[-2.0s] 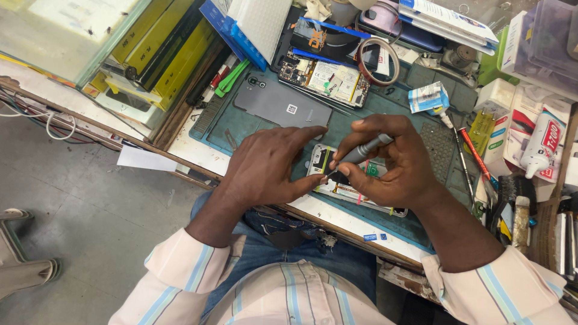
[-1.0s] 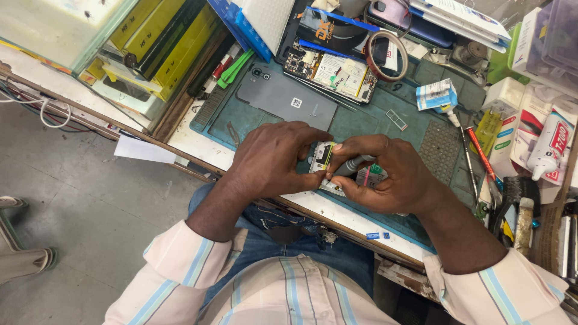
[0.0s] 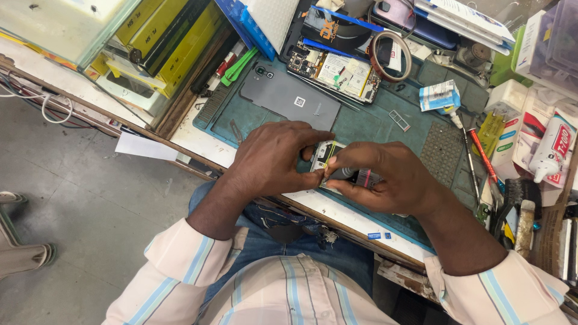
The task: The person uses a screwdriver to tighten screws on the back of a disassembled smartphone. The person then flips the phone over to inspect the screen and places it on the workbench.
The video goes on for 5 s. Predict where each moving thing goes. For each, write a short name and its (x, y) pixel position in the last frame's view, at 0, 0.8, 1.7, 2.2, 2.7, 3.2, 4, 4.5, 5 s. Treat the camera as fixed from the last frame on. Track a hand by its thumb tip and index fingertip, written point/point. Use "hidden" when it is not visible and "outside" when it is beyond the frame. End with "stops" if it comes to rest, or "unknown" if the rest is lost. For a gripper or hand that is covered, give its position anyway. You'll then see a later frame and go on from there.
gray precision screwdriver: (343, 172) (343, 167) (346, 162) (345, 164) (350, 162) (366, 143) (419, 82) (416, 84) (411, 85)
left hand: (322, 179)/(328, 138) (317, 177)/(326, 139) (316, 155)/(319, 144) (318, 157)/(321, 141) (317, 154)/(330, 129) (320, 152)/(331, 132) (322, 151)/(331, 130) (321, 150)/(330, 131) (310, 141)/(324, 128)
right hand: (332, 191)/(335, 160) (333, 185)/(324, 138) (336, 186)/(327, 136) (337, 188)/(327, 137) (341, 183)/(329, 137) (361, 159)/(360, 106) (401, 91)/(435, 49) (398, 94)/(436, 50) (399, 94)/(428, 54)

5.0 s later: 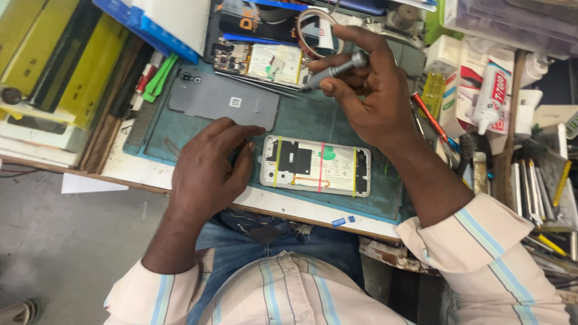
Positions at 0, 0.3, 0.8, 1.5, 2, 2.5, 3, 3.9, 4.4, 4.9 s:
gray precision screwdriver: (332, 71) (299, 95) (286, 101) (298, 110) (292, 117) (287, 123) (340, 79) (394, 92) (532, 64) (413, 108)
opened smartphone with rubber bands: (315, 167) (315, 167) (315, 167) (313, 170) (313, 170) (311, 172) (317, 164) (318, 156) stops
left hand: (248, 147)/(260, 131) (246, 145)/(245, 113) (247, 146)/(245, 114) (260, 155)/(260, 132) (255, 151)/(257, 143) (249, 150)/(253, 145) (283, 192)/(269, 133) (286, 189)/(278, 124) stops
right hand: (325, 81)/(339, 37) (304, 106)/(305, 87) (290, 109)/(297, 98) (295, 121)/(296, 88) (293, 128)/(293, 97) (290, 136)/(283, 107) (336, 90)/(353, 42) (385, 101)/(389, 63) (519, 75)/outside (398, 112)/(423, 77)

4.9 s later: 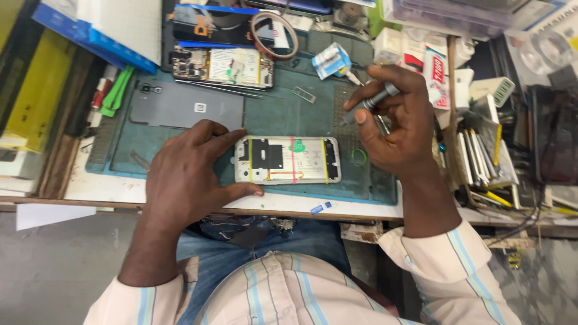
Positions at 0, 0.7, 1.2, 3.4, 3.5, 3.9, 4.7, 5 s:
gray precision screwdriver: (368, 104) (350, 117) (347, 120) hidden hidden (339, 118) (356, 116) (351, 114)
opened smartphone with rubber bands: (287, 160) (286, 162) (287, 161) (272, 168) (271, 166) (273, 171) (281, 167) (281, 167)
left hand: (257, 196)/(242, 132) (258, 201)/(240, 132) (262, 202)/(242, 132) (238, 208)/(217, 139) (238, 208)/(217, 141) (239, 210)/(217, 143) (224, 164)/(205, 123) (204, 121)/(201, 117)
right hand: (356, 108)/(374, 73) (341, 124)/(345, 92) (328, 131)/(340, 98) unknown

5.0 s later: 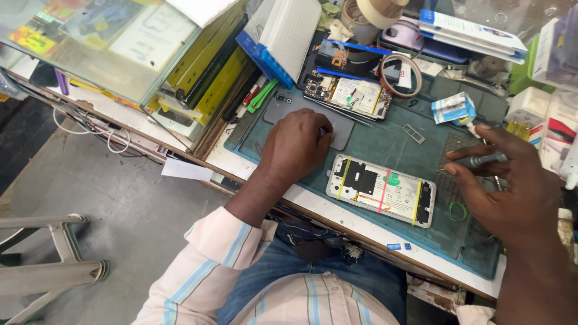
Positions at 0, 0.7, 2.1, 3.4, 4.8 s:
gray precision screwdriver: (474, 162) (485, 169) (446, 158) (477, 174) (461, 177)
left hand: (329, 136)/(327, 133) (378, 166)/(384, 159) (385, 171)/(386, 163) (366, 218)/(368, 157) (365, 219)/(363, 155)
right hand: (452, 166)/(484, 126) (453, 176)/(470, 150) (438, 159)/(436, 147) (459, 184)/(471, 144) (453, 187)/(454, 150)

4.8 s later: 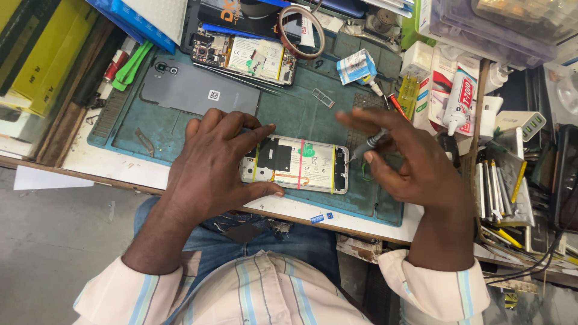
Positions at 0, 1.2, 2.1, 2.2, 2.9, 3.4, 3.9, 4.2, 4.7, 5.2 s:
gray precision screwdriver: (368, 144) (372, 145) (376, 143) (374, 142) (368, 117) (379, 116) (379, 116) hidden hidden hidden
opened smartphone with rubber bands: (295, 164) (296, 164) (297, 164) (297, 164) (297, 164) (296, 164) (302, 155) (325, 122) (356, 101) (387, 90)
left hand: (279, 202)/(268, 129) (280, 201)/(269, 127) (281, 201)/(269, 126) (281, 201)/(269, 127) (284, 200)/(274, 126) (280, 188)/(270, 143) (227, 128)/(215, 100) (236, 104)/(224, 52) (333, 74)/(326, 21) (393, 36)/outside
right hand: (362, 155)/(361, 115) (360, 159)/(363, 118) (360, 154)/(358, 118) (359, 154)/(359, 116) (364, 125)/(367, 89) (312, 202)/(303, 146) (318, 189)/(316, 126) (342, 158)/(344, 99) (393, 97)/(341, 92) (428, 86)/(372, 74)

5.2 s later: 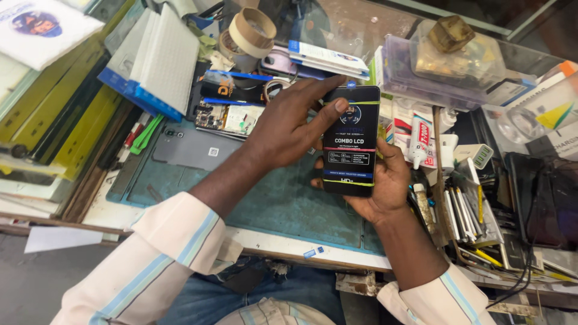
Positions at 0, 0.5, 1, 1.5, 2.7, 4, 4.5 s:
opened smartphone with rubber bands: (350, 142) (353, 139) (354, 138) (355, 136) (304, 146) stops
left hand: (344, 105)/(343, 75) (333, 122)/(337, 71) (342, 163)/(337, 60) (347, 137)/(337, 56) (278, 71)/(322, 95) stops
right hand: (384, 136)/(339, 130) (389, 134)/(348, 118) (389, 134)/(355, 115) (391, 135)/(352, 116) (312, 180)/(307, 141) (310, 172)/(306, 154) (323, 165)/(308, 152)

